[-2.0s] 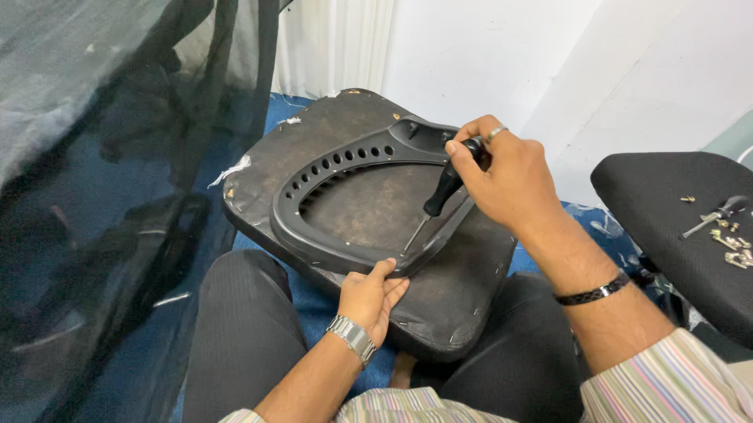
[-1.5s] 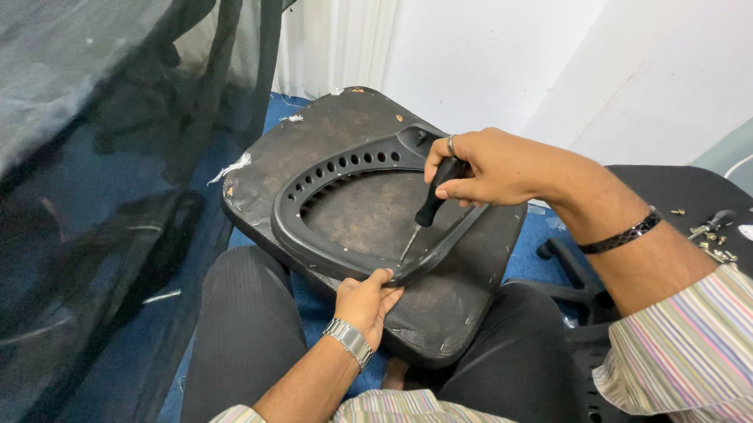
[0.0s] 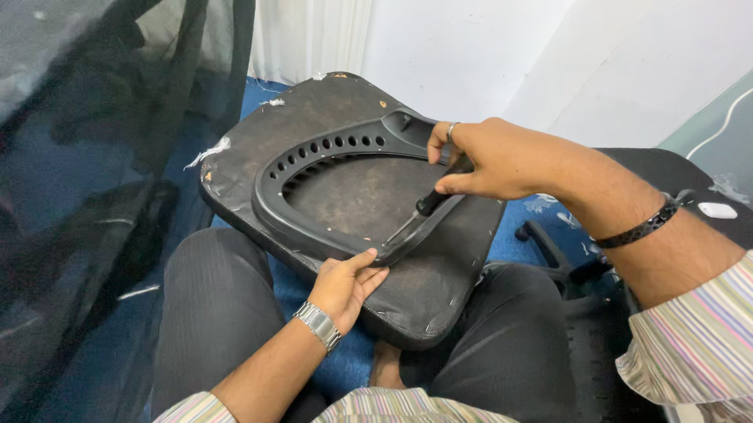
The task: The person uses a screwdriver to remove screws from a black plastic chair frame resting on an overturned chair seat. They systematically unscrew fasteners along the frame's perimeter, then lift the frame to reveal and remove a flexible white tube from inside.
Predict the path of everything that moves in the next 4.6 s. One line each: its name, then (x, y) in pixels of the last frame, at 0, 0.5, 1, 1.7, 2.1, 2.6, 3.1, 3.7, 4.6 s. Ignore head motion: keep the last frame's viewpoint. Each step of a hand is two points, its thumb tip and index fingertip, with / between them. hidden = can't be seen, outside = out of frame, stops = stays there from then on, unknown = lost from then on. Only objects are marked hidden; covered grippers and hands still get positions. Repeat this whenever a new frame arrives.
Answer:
black-handled screwdriver: (432, 201) (424, 191) (415, 197) (420, 197) (416, 198) (422, 199) (421, 200) (411, 192) (412, 193)
right hand: (429, 191)/(438, 164) (430, 175)/(414, 147) (414, 173)/(409, 148) (432, 172)/(435, 158) (426, 181)/(426, 164) (449, 199)/(434, 182) (417, 173)/(428, 151) (408, 163)/(411, 157) (420, 186)/(408, 161)

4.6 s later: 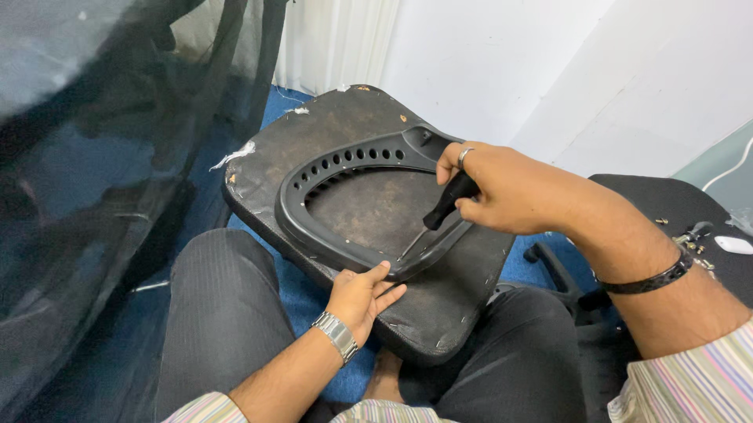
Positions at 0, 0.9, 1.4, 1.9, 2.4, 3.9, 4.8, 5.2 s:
right hand: (449, 206)/(438, 180) (438, 194)/(449, 174) (440, 183)/(447, 180) (433, 194)/(447, 178) (442, 202)/(443, 183) (428, 190)/(436, 177) (443, 203)/(434, 181) (447, 193)/(458, 176)

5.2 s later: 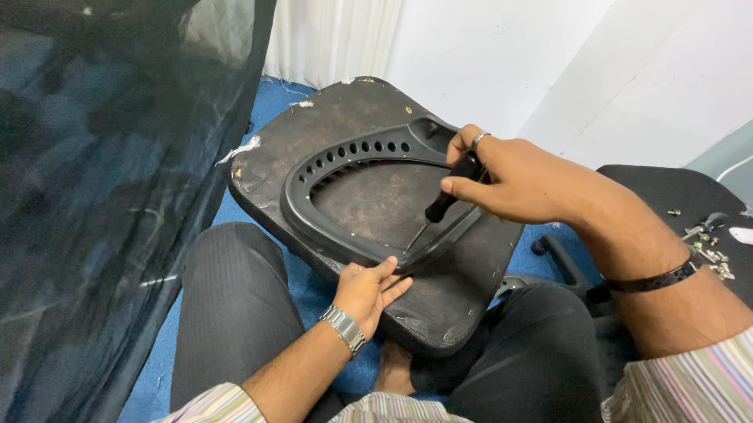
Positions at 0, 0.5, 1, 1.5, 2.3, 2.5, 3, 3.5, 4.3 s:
black-handled screwdriver: (441, 204) (453, 209) (480, 192) (506, 190) (552, 197) (561, 197) (526, 186) (460, 205) (448, 194)
small screw: (405, 251) (405, 251) (411, 225) (423, 215) hidden hidden hidden hidden hidden
left hand: (392, 259)/(388, 262) (393, 259)/(387, 263) (397, 259)/(398, 273) (414, 234)/(404, 208) (419, 203)/(423, 197) (417, 202)/(425, 195) (352, 219)/(312, 263) (348, 233)/(333, 246) (348, 232)/(331, 236)
right hand: (457, 188)/(468, 171) (461, 198)/(468, 178) (502, 183)/(506, 172) (534, 179)/(537, 166) (580, 190)/(581, 179) (590, 189)/(592, 179) (555, 170)/(577, 153) (479, 184)/(497, 160) (477, 165)/(504, 136)

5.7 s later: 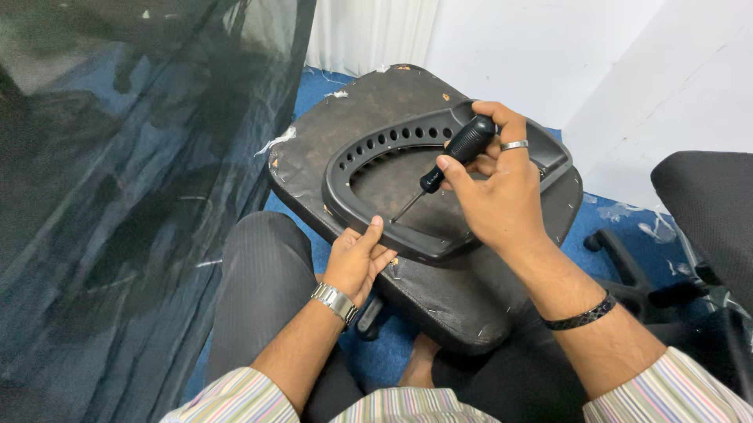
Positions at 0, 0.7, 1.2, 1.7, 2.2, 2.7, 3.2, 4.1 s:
black-handled screwdriver: (439, 174) (428, 164) (424, 167) (419, 169) (423, 169) (441, 170) (427, 171) (419, 168)
black plastic armrest frame: (421, 137) (407, 137) (410, 137) (404, 140) (408, 137) (417, 138) (408, 138) (405, 137)
right hand: (444, 161)/(479, 108) (435, 148)/(450, 88) (445, 144)/(442, 92) (422, 149)/(423, 113) (433, 144)/(458, 109) (461, 139)/(493, 116) (449, 150)/(459, 107) (438, 121)/(431, 86)

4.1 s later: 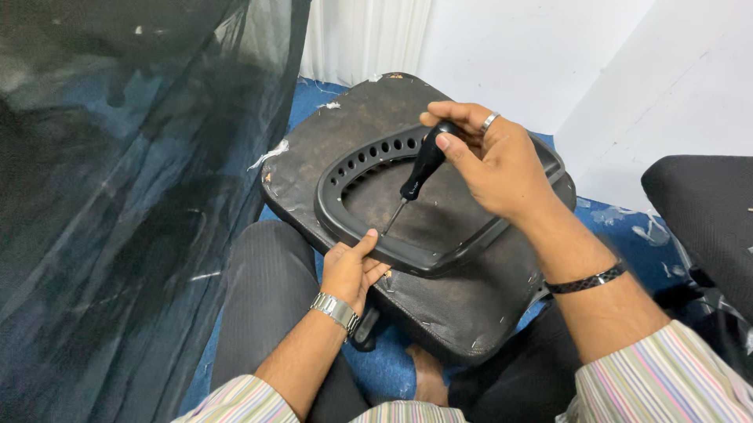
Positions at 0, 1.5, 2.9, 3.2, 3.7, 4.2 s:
black-handled screwdriver: (416, 180) (426, 186) stops
right hand: (434, 134)/(426, 101) (440, 149)/(438, 138) (413, 179)/(419, 135) (431, 183)/(411, 138) (425, 180)/(429, 134) (429, 157)/(446, 130)

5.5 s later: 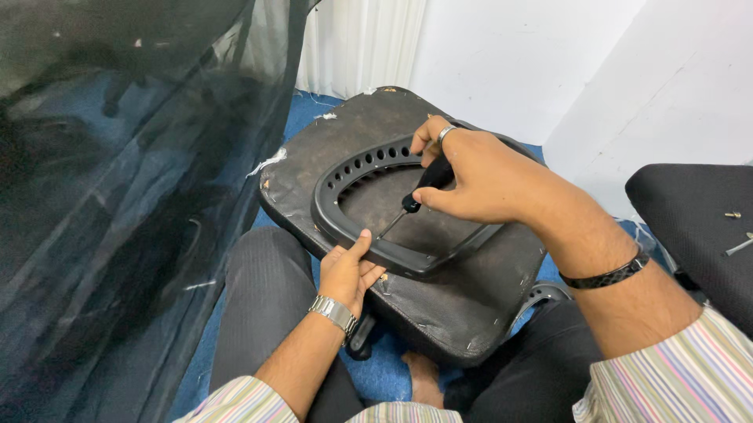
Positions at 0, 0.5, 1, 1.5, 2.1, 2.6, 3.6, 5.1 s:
black-handled screwdriver: (419, 195) (413, 195) (411, 190) (420, 192) (426, 204) (476, 207) (586, 212) (399, 182)
black plastic armrest frame: (401, 156) (394, 156) (394, 156) (399, 156) (396, 156) (413, 153) (426, 149) (387, 171)
small screw: (379, 239) (379, 239) (379, 239) (379, 239) (379, 239) (395, 209) hidden hidden
left hand: (364, 232)/(370, 240) (372, 244)/(365, 241) (369, 246)/(363, 246) (375, 244)/(368, 243) (373, 238)/(370, 236) (383, 246)/(315, 213) (447, 199)/(451, 178) (331, 209)/(342, 214)
right hand: (418, 197)/(421, 148) (414, 175)/(425, 144) (415, 169)/(426, 145) (434, 154)/(442, 150) (444, 218)/(438, 188) (493, 209)/(503, 199) (608, 221)/(625, 214) (410, 164)/(433, 130)

